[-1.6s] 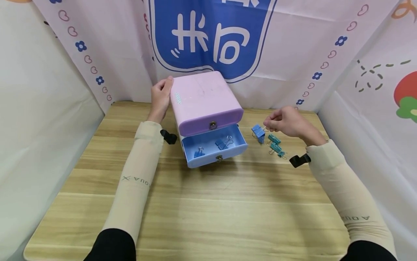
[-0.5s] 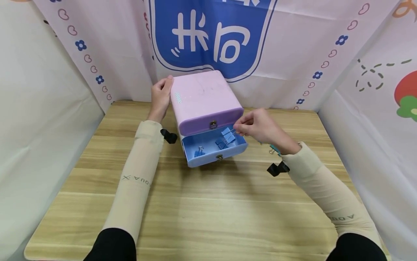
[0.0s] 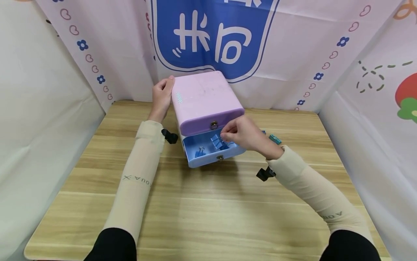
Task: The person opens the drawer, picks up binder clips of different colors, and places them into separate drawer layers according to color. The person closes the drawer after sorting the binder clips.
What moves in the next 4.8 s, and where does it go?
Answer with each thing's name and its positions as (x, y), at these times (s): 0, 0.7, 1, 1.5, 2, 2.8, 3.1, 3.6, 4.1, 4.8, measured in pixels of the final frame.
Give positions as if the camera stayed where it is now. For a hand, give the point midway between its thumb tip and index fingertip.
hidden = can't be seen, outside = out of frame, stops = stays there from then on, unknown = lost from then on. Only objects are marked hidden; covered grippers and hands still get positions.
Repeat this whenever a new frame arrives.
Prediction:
blue binder clip: (217, 142) (210, 149) stops
right hand: (216, 137) (206, 143) (208, 140) (231, 128) (250, 124) (267, 125) (266, 126) (260, 131) (258, 137) (263, 128)

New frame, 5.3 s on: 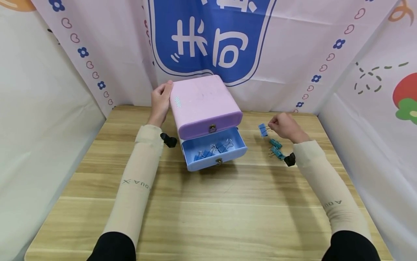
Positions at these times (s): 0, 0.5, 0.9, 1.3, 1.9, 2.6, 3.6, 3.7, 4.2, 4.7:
blue binder clip: (263, 130) (259, 129) (259, 129) (252, 131) (235, 135) (222, 143) (217, 148) stops
right hand: (263, 125) (261, 124) (261, 124) (255, 125) (239, 129) (222, 138) (222, 138) (224, 138) (232, 139) (222, 160)

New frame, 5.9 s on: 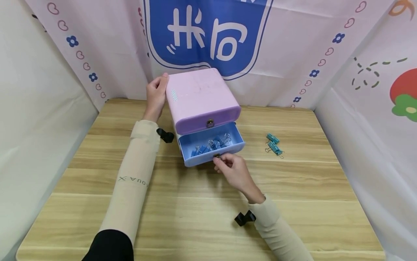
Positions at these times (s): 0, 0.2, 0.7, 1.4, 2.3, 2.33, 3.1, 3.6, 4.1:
light blue drawer: (212, 147) (212, 147) (211, 145) (209, 141) (208, 138) stops
right hand: (209, 162) (210, 159) (208, 157) (205, 149) (203, 143) (203, 143) (202, 140) (201, 140) (202, 147)

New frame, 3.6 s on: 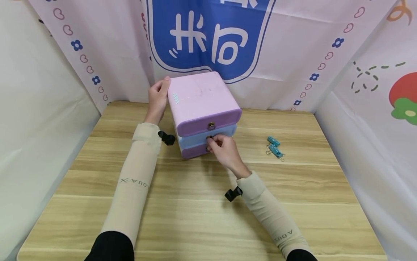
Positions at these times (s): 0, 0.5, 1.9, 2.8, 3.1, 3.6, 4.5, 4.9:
purple drawer: (205, 150) (205, 150) (206, 150) (208, 152) (209, 154) (211, 158) (213, 162) (212, 162)
right hand: (202, 142) (204, 150) (202, 153) (204, 157) (205, 161) (208, 170) (212, 177) (222, 174)

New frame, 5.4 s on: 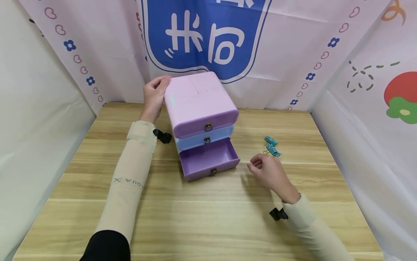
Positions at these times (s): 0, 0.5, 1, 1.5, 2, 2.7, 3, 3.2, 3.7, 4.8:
small teal binder clip: (278, 154) (278, 154) (278, 154) (276, 155) (278, 159) (270, 150) (263, 150) (257, 151) (241, 148) (218, 153)
right hand: (244, 165) (275, 158) (275, 156) (274, 159) (277, 158) (269, 153) (261, 151) (254, 151) (238, 149) (214, 150)

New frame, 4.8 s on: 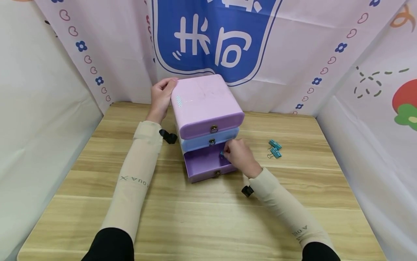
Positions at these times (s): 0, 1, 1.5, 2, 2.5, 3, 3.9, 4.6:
teal binder clip: (276, 153) (276, 153) (276, 153) (276, 153) (276, 153) (273, 152) (275, 154) (267, 155)
right hand: (218, 152) (226, 151) (240, 148) (255, 150) (268, 152) (268, 152) (274, 151) (264, 151)

